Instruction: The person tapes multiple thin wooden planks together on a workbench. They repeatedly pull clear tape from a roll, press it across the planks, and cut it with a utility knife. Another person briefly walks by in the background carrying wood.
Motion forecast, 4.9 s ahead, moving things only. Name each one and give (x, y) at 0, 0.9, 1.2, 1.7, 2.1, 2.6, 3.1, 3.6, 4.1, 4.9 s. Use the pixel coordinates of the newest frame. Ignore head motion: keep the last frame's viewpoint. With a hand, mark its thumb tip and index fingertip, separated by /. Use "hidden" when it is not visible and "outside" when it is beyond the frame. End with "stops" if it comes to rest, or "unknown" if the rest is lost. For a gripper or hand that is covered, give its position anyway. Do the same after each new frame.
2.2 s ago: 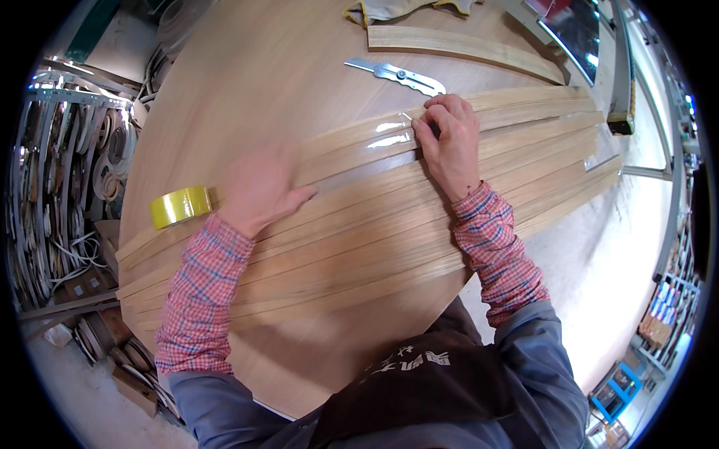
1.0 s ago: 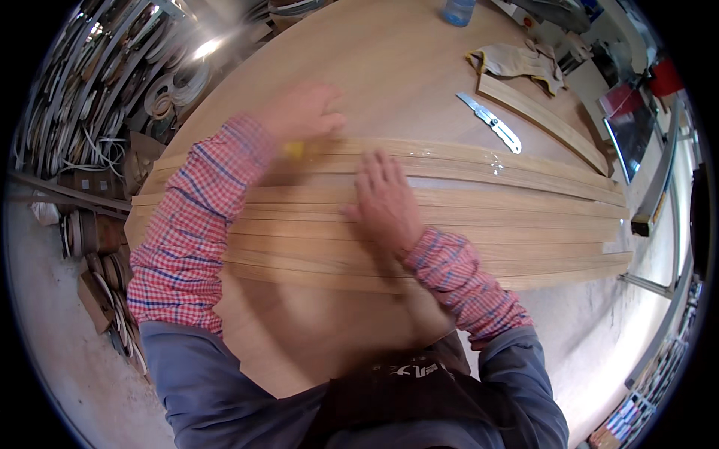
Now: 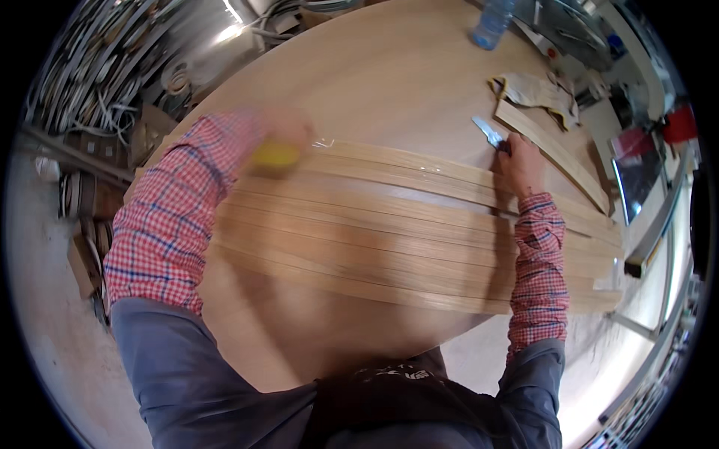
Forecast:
yellowish roll of clear tape: (275, 156) (260, 148) (257, 151) (257, 148) (265, 142) (260, 142) (244, 144) (249, 226) (427, 290) (243, 202)
metal utility knife: (494, 137) (329, 155) (380, 123) (321, 157) (336, 173) (321, 163) (377, 128) (416, 128) stops
left hand: (305, 156)/(304, 145) (295, 149)/(297, 146) (292, 144)/(295, 141) (290, 149)/(292, 147) (297, 150)/(299, 151) (293, 148)/(294, 148) (277, 136)/(284, 132) (213, 216)/(223, 188) (365, 263)/(379, 244) (224, 193)/(226, 168)
right hand: (505, 151)/(510, 146) (340, 173)/(346, 164) (390, 135)/(395, 128) (338, 174)/(337, 169) (353, 185)/(350, 180) (332, 183)/(330, 177) (387, 148)/(390, 139) (271, 146)/(277, 120) (390, 254)/(393, 245) (460, 223)/(465, 228)

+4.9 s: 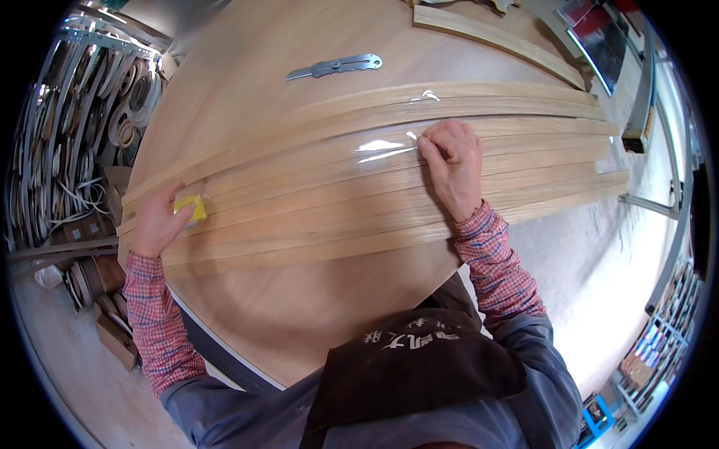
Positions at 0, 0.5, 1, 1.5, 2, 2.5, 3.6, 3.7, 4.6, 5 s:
yellowish roll of clear tape: (190, 209) (229, 215) (229, 215) (229, 215) (229, 215) (229, 215) (229, 215) (223, 216) (194, 224) (181, 231)
metal utility knife: (337, 66) (337, 66) (337, 66) (337, 66) (337, 66) (337, 66) (337, 66) (337, 66) (337, 66) (321, 68)
set of thin wooden planks: (355, 149) (355, 149) (357, 180) (358, 173) (359, 173) (360, 170) (346, 160) stops
left hand: (188, 208)/(182, 184) (265, 200)/(260, 165) (313, 212)/(296, 167) (311, 201)/(301, 158) (311, 199)/(313, 157) (311, 197)/(342, 175) (276, 190)/(282, 151) (249, 195)/(247, 159) (225, 213)/(227, 210) (237, 204)/(235, 199)
right hand: (424, 145)/(431, 148) (425, 144)/(432, 146) (433, 166)/(440, 167) (434, 162)/(442, 164) (433, 163)/(442, 163) (434, 164)/(447, 155) (309, 236)/(314, 189) (283, 244)/(280, 199) (322, 91)/(325, 85) (352, 66)/(348, 54)

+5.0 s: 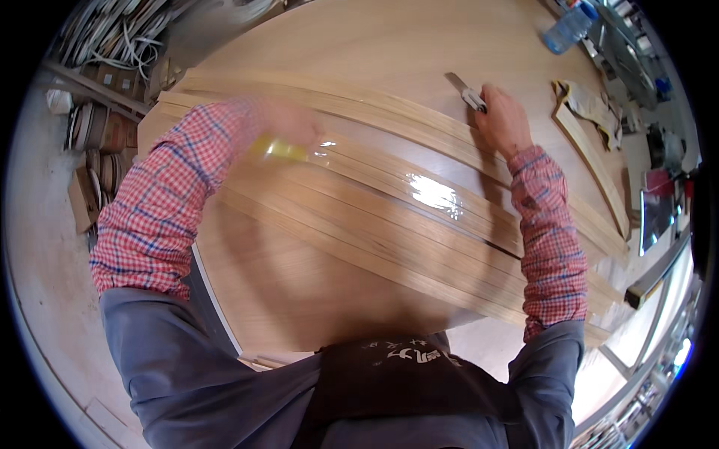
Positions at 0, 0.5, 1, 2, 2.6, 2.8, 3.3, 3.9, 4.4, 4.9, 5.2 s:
yellowish roll of clear tape: (281, 148) (260, 162) (255, 154) (349, 183) (560, 361) (528, 348) (401, 318) (358, 227) (400, 276) stops
metal utility knife: (471, 97) (354, 188) (368, 151) (450, 96) stops
set of thin wooden planks: (362, 210) (362, 210) (362, 210) (362, 210) (362, 210) (362, 210) (362, 210) (362, 210) (456, 266) stops
left hand: (312, 154)/(310, 149) (314, 159)/(307, 158) (301, 143)/(301, 147) (292, 141)/(301, 134) (435, 283)/(444, 258) (417, 285)/(432, 253) (260, 229)/(290, 187) (273, 173)/(283, 157) (300, 206)/(320, 180) (303, 201)/(329, 173) (309, 207)/(335, 177)
right hand: (481, 109)/(485, 98) (364, 203)/(369, 190) (376, 170)/(377, 159) (471, 271)/(502, 241) (440, 277)/(455, 262) (438, 268)/(444, 265) (491, 263)/(491, 263) (505, 266)/(508, 266) (501, 278)/(505, 279) (507, 270)/(511, 270) (502, 269)/(507, 269)

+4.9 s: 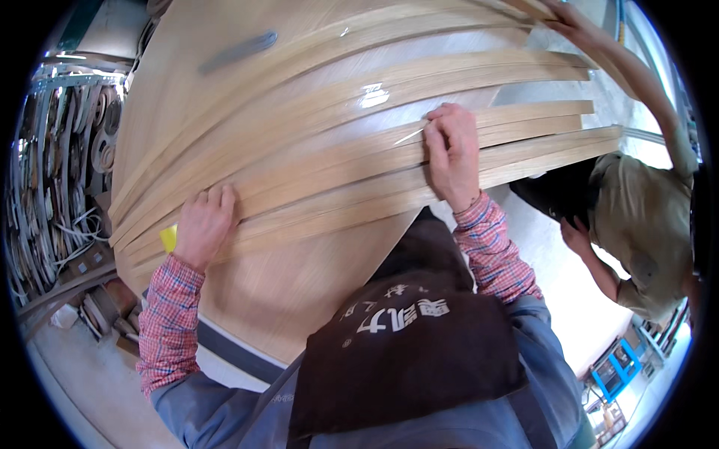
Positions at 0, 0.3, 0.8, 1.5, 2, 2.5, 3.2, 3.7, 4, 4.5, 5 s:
yellowish roll of clear tape: (170, 238) (170, 238) (170, 238) (170, 238) (170, 238) (170, 238) (170, 238) (170, 238) (170, 238) (144, 256) (153, 259)
set of thin wooden planks: (329, 167) (330, 171) (326, 171) (329, 172) (356, 159) (375, 152) (281, 186) (248, 203) stops
left hand: (228, 225)/(224, 190) (232, 225)/(227, 189) (241, 224)/(234, 186) (242, 222)/(235, 187) (357, 208)/(351, 158) (365, 183)/(365, 137) (359, 180)/(365, 139) (309, 166)/(297, 129) (232, 205)/(220, 190) (206, 230)/(205, 214) (211, 226)/(215, 221)
right hand: (428, 131)/(431, 128) (423, 134)/(425, 130) (426, 134)/(427, 130) (427, 139)/(429, 136) (428, 139)/(431, 134) (429, 139)/(432, 135) (384, 190)/(385, 152) (361, 204)/(373, 152) (280, 248)/(272, 204) (261, 249)/(241, 211) (241, 174)/(241, 164)

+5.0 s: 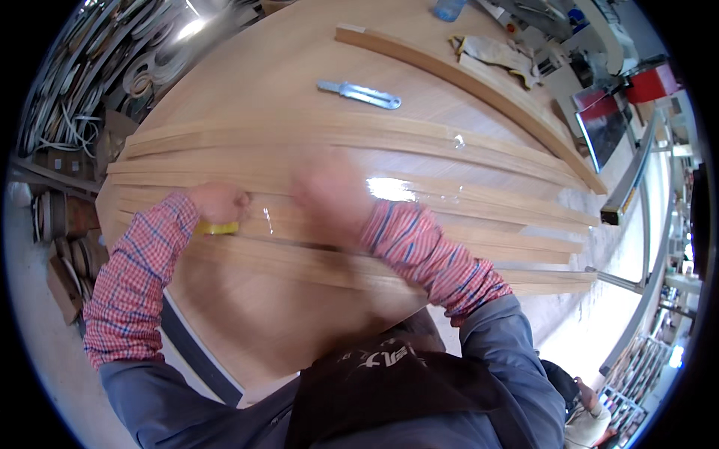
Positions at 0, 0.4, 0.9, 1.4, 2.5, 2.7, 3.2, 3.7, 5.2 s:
yellowish roll of clear tape: (218, 227) (227, 221) (226, 224) (184, 231) (252, 251) (276, 256) (367, 283) (400, 293) (219, 246)
metal utility knife: (361, 94) (361, 75) (279, 216) (340, 85) (373, 84) stops
set of thin wooden planks: (303, 223) (303, 223) (303, 223) (303, 223) (303, 223) (387, 207) (373, 201) stops
set of thin wooden planks: (331, 268) (331, 268) (331, 268) (331, 268) (394, 275) (403, 259) (402, 272) (402, 272) (411, 270)
left hand: (239, 217)/(242, 214) (256, 209)/(251, 209) (258, 211)/(251, 209) (222, 198)/(227, 199) (228, 226)/(234, 212) (250, 227)/(257, 214) (358, 252)/(359, 250) (377, 288)/(383, 264) (368, 281)/(374, 242)
right hand: (304, 191)/(306, 182) (378, 95)/(380, 88) (316, 214)/(311, 201) (368, 98)/(368, 86) (346, 277)/(345, 251) (363, 264)/(359, 237) (390, 277)/(400, 247) (407, 275)/(408, 274) (455, 274)/(462, 275)

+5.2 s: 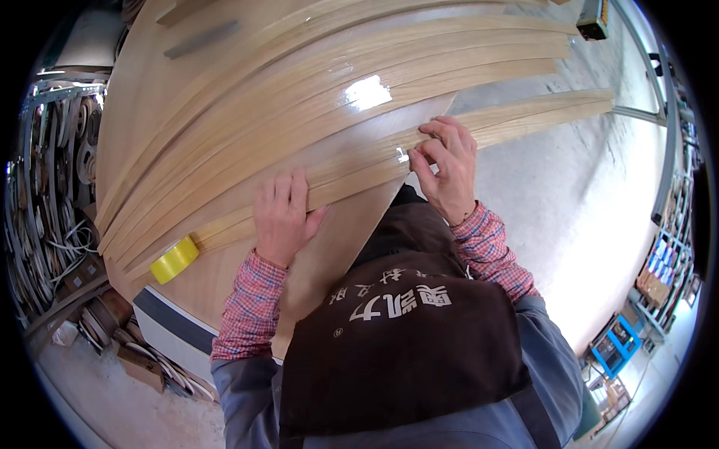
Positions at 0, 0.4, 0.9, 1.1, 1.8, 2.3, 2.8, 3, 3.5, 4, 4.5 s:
yellowish roll of clear tape: (174, 259) (174, 259) (174, 259) (174, 259) (174, 259) (195, 256) (205, 241) (160, 261) (169, 265) (163, 255) hidden
metal utility knife: (203, 39) (203, 39) (203, 39) (203, 39) (203, 39) (203, 39) (203, 39) (203, 39) (180, 49) (205, 202) (194, 228)
set of thin wooden planks: (337, 180) (338, 178) (338, 176) (339, 170) (284, 205) stops
left hand: (326, 208)/(303, 167) (330, 204)/(302, 167) (328, 201)/(304, 164) (328, 197)/(304, 164) (245, 231)/(223, 196) (192, 252)/(185, 231) (203, 254)/(205, 245) (207, 248)/(206, 238) (210, 238)/(208, 230) (207, 239)/(207, 237) (196, 239)/(198, 226)
right hand: (415, 154)/(423, 151) (415, 154)/(425, 150) (365, 215)/(363, 172) (396, 196)/(394, 152) (316, 247)/(302, 204) (249, 270)/(224, 244) (254, 268)/(224, 246) (251, 266)/(223, 247) (209, 52)/(206, 41) (238, 170)/(226, 167) (224, 205)/(223, 199)

